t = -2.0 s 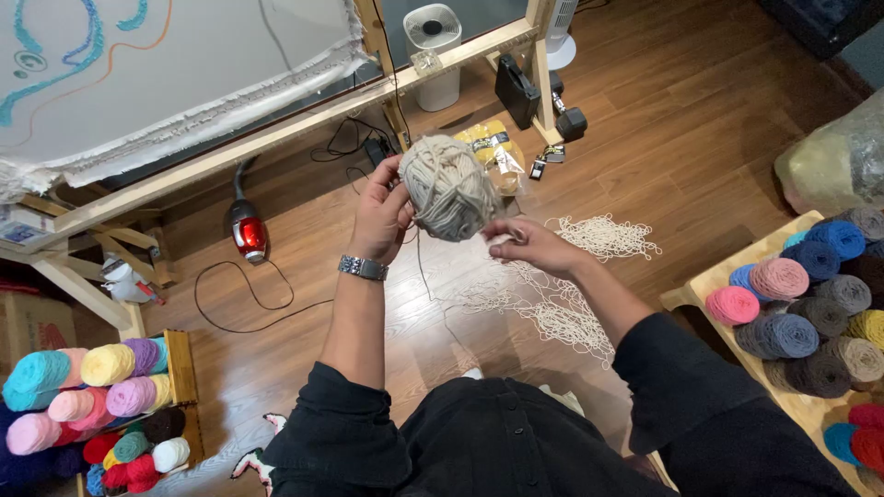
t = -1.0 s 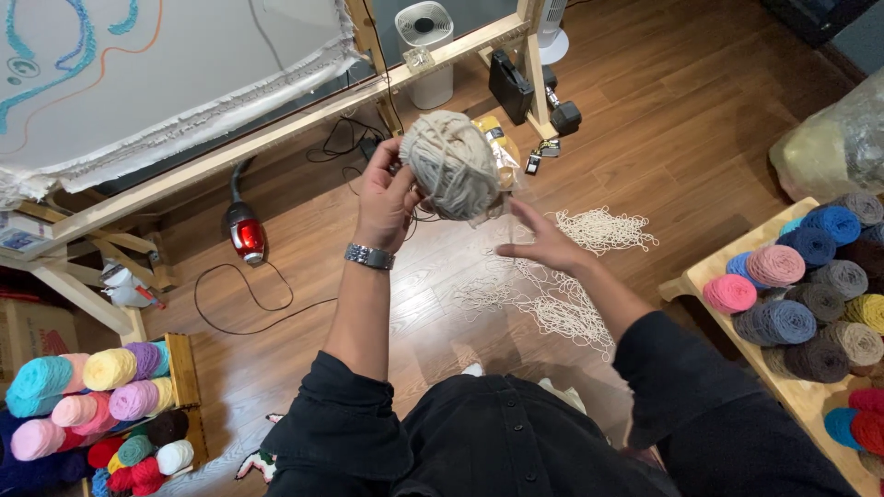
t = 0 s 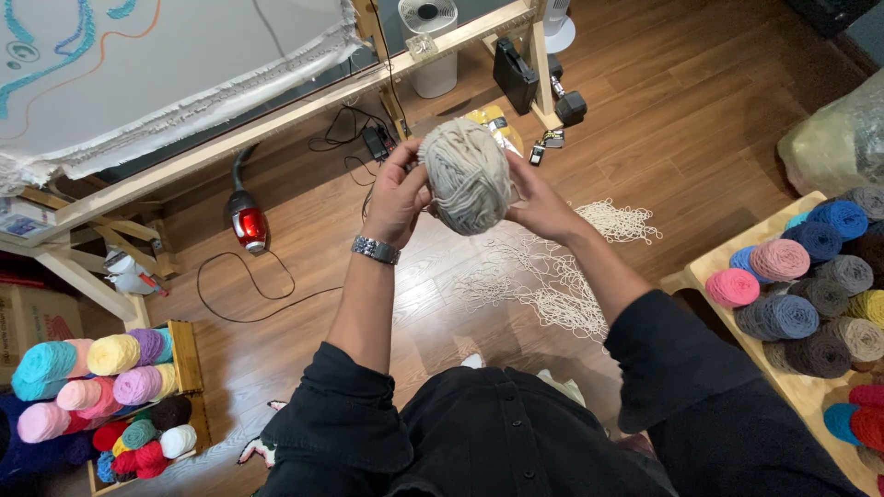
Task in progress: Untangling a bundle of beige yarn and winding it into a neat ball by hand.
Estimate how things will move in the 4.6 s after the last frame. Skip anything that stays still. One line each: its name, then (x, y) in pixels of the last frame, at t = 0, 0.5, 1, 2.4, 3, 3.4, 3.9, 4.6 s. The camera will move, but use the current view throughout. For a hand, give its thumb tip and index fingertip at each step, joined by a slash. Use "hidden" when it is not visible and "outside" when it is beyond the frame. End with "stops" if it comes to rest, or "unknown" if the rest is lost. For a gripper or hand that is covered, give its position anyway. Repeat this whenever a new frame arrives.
beige yarn bundle: (466, 175) (430, 186) (463, 180) (431, 164) (426, 176) (377, 171) (471, 166) (415, 176)
left hand: (435, 165)/(433, 145) (398, 177)/(401, 160) (431, 166)/(433, 152) (402, 158)/(398, 143) (401, 167)/(391, 151) (347, 166)/(334, 157) (435, 156)/(429, 148) (382, 161)/(378, 146)
right hand: (487, 220)/(497, 151) (537, 185)/(529, 192) (460, 246)/(457, 187) (543, 197)/(541, 215) (660, 204)/(646, 213) (660, 210)/(652, 218) (462, 246)/(474, 193) (602, 194)/(584, 201)

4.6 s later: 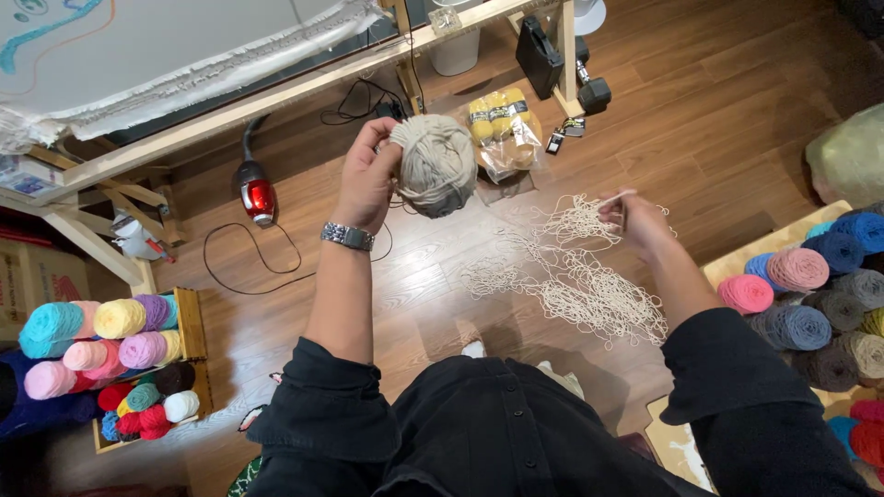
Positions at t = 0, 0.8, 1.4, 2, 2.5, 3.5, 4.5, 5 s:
beige yarn bundle: (435, 164) (498, 188) (498, 166) (487, 186) (448, 158) (458, 145) (491, 149) (414, 140)
left hand: (401, 147)/(399, 130) (462, 150)/(461, 146) (464, 179)/(469, 146) (461, 173)/(464, 145) (416, 153)/(418, 126) (421, 141)/(424, 113) (451, 137)/(457, 108) (383, 129)/(383, 111)
right hand: (625, 193)/(605, 199) (510, 204)/(503, 169) (546, 155)/(524, 154) (558, 157)/(570, 175) (646, 204)/(663, 204) (599, 219)/(601, 234) (509, 185)/(497, 163) (679, 140)/(670, 156)

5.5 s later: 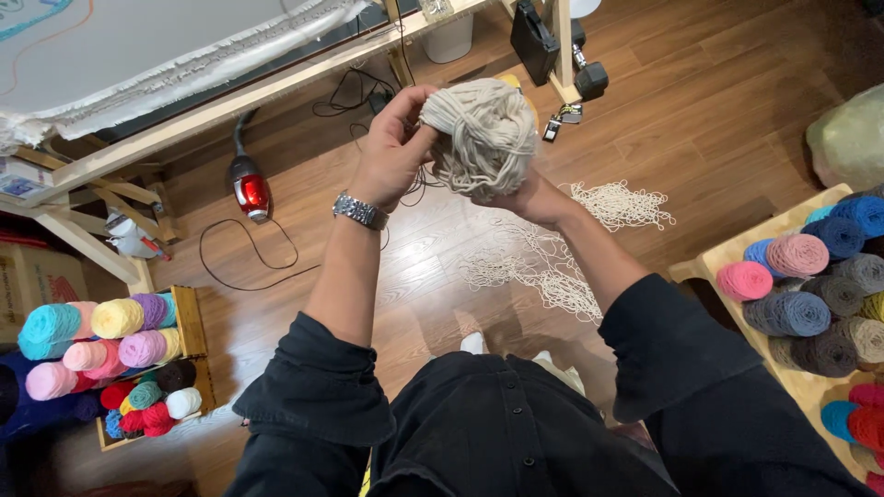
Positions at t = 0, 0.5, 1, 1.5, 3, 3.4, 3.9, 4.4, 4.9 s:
beige yarn bundle: (482, 138) (490, 146) (438, 160) (469, 153) (450, 131) (396, 135) (451, 135) (412, 119) (464, 136)
left hand: (439, 122)/(445, 100) (450, 131)/(457, 111) (412, 146)/(416, 111) (436, 130)/(447, 107) (412, 118)/(417, 102) (356, 110)/(357, 93) (413, 104)/(423, 95) (369, 92)/(376, 83) (423, 106)/(434, 97)
right hand: (473, 202)/(467, 163) (493, 186)/(485, 156) (611, 125)/(610, 130) (518, 188)/(540, 132) (527, 198)/(526, 208) (646, 179)/(637, 210) (549, 172)/(542, 162) (601, 183)/(592, 188) (520, 196)/(521, 152)

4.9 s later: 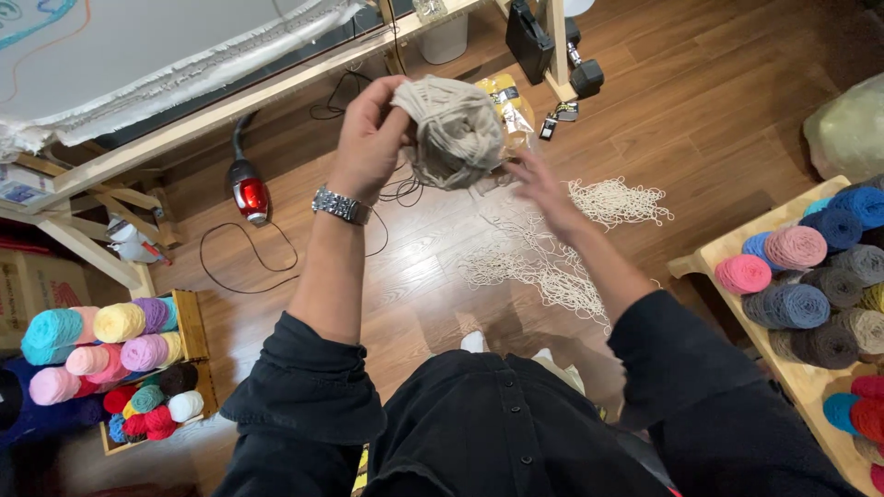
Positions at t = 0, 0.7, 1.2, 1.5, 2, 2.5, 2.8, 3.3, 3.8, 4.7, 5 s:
beige yarn bundle: (452, 131) (483, 200) (432, 129) (399, 118) (441, 125) (374, 115) (434, 114) (465, 134) (405, 118) (431, 128) (474, 139)
left hand: (411, 103)/(422, 94) (457, 162)/(472, 144) (393, 113)/(402, 98) (356, 96)/(361, 82) (401, 102)/(411, 88) (330, 96)/(336, 80) (392, 90)/(402, 76) (427, 106)/(437, 95) (364, 94)/(368, 78) (390, 97)/(395, 82) (434, 104)/(440, 91)
right hand: (511, 191)/(511, 148) (487, 164)/(482, 166) (529, 253)/(555, 259) (559, 238)/(616, 236) (509, 153)/(516, 188) (648, 219)/(673, 221) (524, 175)/(524, 152) (466, 188)/(458, 209) (604, 209)/(622, 219) (570, 157)/(571, 153) (483, 147)/(448, 155)

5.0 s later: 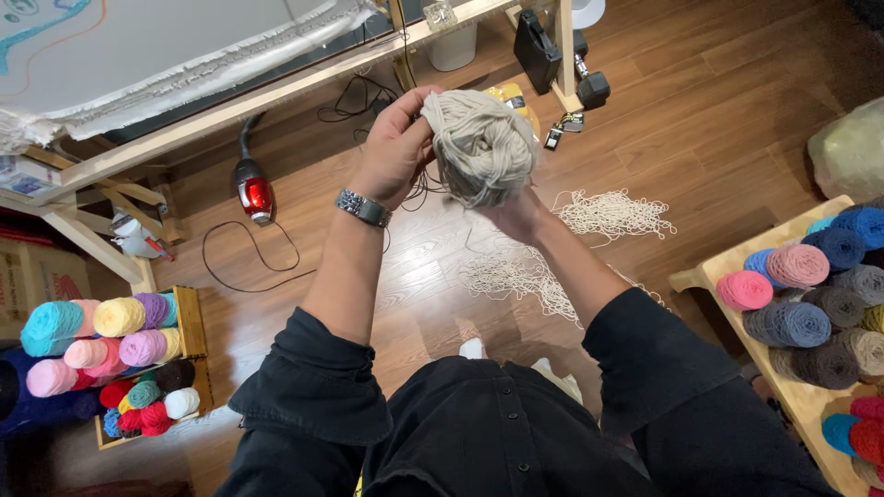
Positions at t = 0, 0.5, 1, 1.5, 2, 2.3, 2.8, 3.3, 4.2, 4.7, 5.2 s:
beige yarn bundle: (482, 148) (425, 151) (429, 146) (489, 164) (489, 136) (474, 132) (443, 162) (426, 150) (453, 189) (435, 225) (390, 166)
left hand: (444, 112)/(450, 99) (392, 123)/(399, 107) (396, 112)/(407, 103) (451, 145)/(444, 105) (473, 184)/(462, 138) (452, 153)/(459, 125) (399, 165)/(409, 116) (400, 142)/(409, 114) (427, 165)/(445, 138) (413, 179)/(440, 200) (378, 165)/(377, 144)
right hand: (490, 156)/(455, 163) (607, 155)/(614, 177) (572, 173)/(594, 154) (492, 186)/(490, 140) (467, 171)/(486, 135) (508, 174)/(516, 116) (555, 161)/(546, 174) (549, 199)/(577, 156) (576, 138)/(564, 148) (513, 196)/(518, 170) (623, 202)/(642, 206)

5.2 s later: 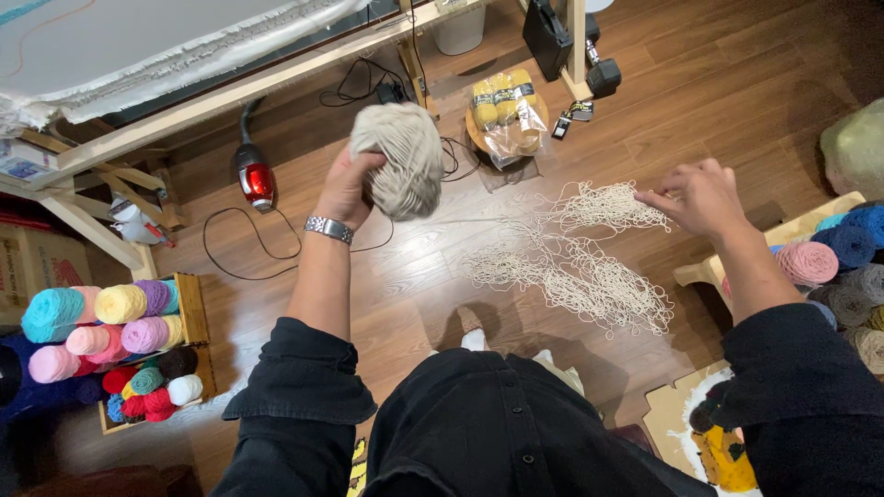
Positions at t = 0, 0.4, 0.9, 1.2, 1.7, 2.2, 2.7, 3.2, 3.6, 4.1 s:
beige yarn bundle: (399, 160) (390, 140) (451, 153) (405, 128) (495, 142) (403, 175) (469, 167) (475, 207) (413, 164) (443, 158)
left hand: (387, 160)/(386, 137) (375, 144)/(363, 100) (432, 159)/(440, 109) (378, 134)/(383, 94) (472, 134)/(479, 98) (382, 178)/(390, 145) (451, 153)/(461, 119) (462, 199)/(478, 150) (382, 170)/(387, 134) (419, 162)/(430, 118)
right hand: (638, 201)/(656, 204) (655, 205)/(682, 209) (541, 174)/(531, 188) (637, 167)/(632, 182) (519, 198)/(517, 135) (655, 127)/(650, 142) (605, 155)/(606, 142) (597, 113)/(604, 133) (676, 107)/(670, 125) (573, 139)/(561, 143)

